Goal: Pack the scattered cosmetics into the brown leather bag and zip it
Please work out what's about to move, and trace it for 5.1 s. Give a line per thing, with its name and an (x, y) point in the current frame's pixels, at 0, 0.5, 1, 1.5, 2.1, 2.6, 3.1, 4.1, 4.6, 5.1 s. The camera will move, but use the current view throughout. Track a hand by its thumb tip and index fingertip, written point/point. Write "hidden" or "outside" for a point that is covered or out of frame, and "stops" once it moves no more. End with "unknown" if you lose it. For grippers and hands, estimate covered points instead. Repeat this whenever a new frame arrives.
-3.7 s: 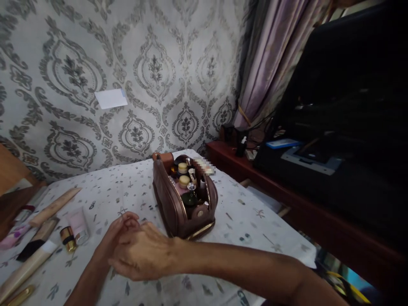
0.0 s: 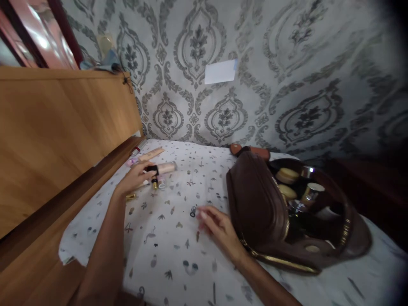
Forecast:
beige glass foundation bottle: (165, 168) (207, 206) (206, 206) (210, 205) (202, 206) (205, 218) (210, 232) outside outside (361, 228)
black foundation bottle cap: (152, 170) (168, 184) (188, 198) (196, 193) (193, 190) (199, 202) (206, 216) outside outside outside
left hand: (156, 170)/(156, 168) (171, 187)/(174, 183) (192, 203)/(195, 198) (202, 201)/(202, 192) (205, 198)/(199, 186) unknown
right hand: (200, 211)/(196, 214) (209, 205)/(211, 207) (208, 205)/(210, 206) (214, 203)/(213, 204) (205, 228)/(211, 205) unknown

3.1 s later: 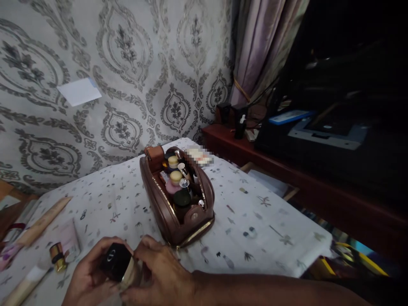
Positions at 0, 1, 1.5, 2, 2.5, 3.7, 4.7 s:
beige glass foundation bottle: (129, 272) (240, 208) (213, 197) (189, 187) (174, 201) hidden hidden
black foundation bottle cap: (116, 261) (264, 192) (235, 183) (207, 174) (183, 199) (180, 208) (180, 205)
left hand: (124, 276)/(120, 247) (167, 219)/(172, 205) (165, 224)/(176, 209) (166, 217)/(169, 200) (170, 206)/(177, 181) (148, 232)/(152, 207) (148, 246)/(151, 226)
right hand: outside/(128, 270) (232, 221)/(228, 208) unknown

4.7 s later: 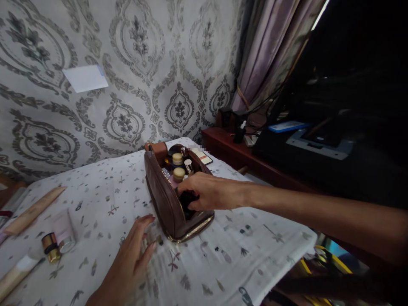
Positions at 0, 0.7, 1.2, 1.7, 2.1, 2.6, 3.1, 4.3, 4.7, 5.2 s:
silver tube with red band: hidden outside outside outside outside outside (1, 215) (93, 227) (99, 232) (97, 235)
left hand: (151, 238)/(155, 219) (152, 242)/(157, 224) (145, 244)/(152, 225) (74, 235)/(80, 224) (50, 243)/(60, 232) (7, 221)/(0, 218) (12, 217)/(3, 219) (59, 252)/(67, 238) (49, 243)/(76, 248) (56, 247)/(70, 254)
right hand: (191, 206)/(178, 205) (196, 205)/(183, 198) (181, 190)/(180, 193) (132, 242)/(153, 241) (87, 289)/(83, 299) (76, 278)/(77, 283) (87, 273)/(82, 280) (97, 220)/(114, 216) (107, 225)/(118, 221) (104, 227)/(118, 223)

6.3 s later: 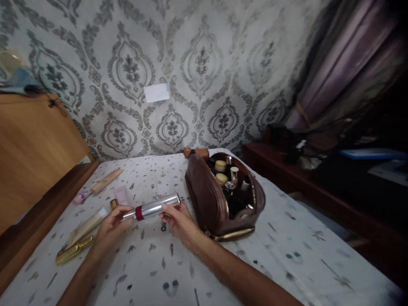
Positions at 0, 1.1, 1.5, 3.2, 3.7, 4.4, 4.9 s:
silver tube with red band: (152, 208) (302, 165) (236, 162) hidden hidden hidden hidden
left hand: (133, 217)/(132, 210) (207, 191)/(220, 183) (208, 190)/(217, 183) (208, 192)/(217, 182) (203, 201)/(211, 186) (146, 206)/(152, 201) (130, 204)/(123, 196)
right hand: (162, 204)/(162, 201) (347, 146)/(330, 137) (237, 149)/(235, 146) unknown

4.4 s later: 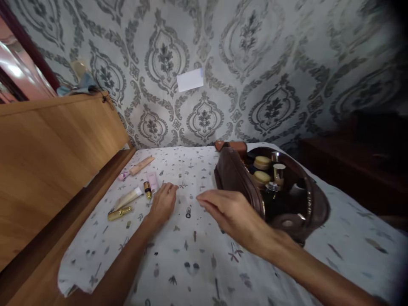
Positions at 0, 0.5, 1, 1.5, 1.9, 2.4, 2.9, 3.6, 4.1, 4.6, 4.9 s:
slim gold cosmetic tube: (120, 213) (120, 213) (120, 213) (119, 214) (126, 208) (172, 206) (188, 199) (186, 200) (186, 202) (185, 205) (185, 201)
left hand: (173, 193)/(179, 189) (159, 188)/(154, 180) (157, 190)/(157, 183) (132, 204)/(128, 206) (131, 211)/(127, 212) (171, 198)/(172, 196) (189, 190)/(191, 189) (182, 188)/(187, 187) (182, 189)/(184, 192) (184, 190)/(177, 199) (181, 195)/(185, 190)
right hand: (201, 199)/(201, 212) (183, 212)/(182, 216) (183, 214)/(183, 217) (184, 214)/(183, 217) (184, 215)/(183, 218) (181, 219)/(178, 205) (186, 209)/(188, 208) (184, 212)/(189, 209) stops

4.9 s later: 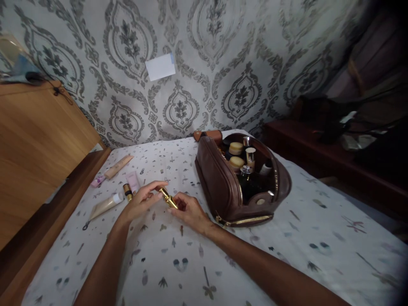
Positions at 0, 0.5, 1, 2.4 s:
slim gold cosmetic tube: (168, 198) (169, 198) (168, 199) (174, 205)
left hand: (163, 193)/(167, 187) (163, 193)/(166, 185) (165, 193)/(166, 188) (171, 213)/(176, 198)
right hand: (168, 210)/(174, 208) (169, 209)/(173, 208) (168, 209)/(174, 211) (175, 197)/(172, 191)

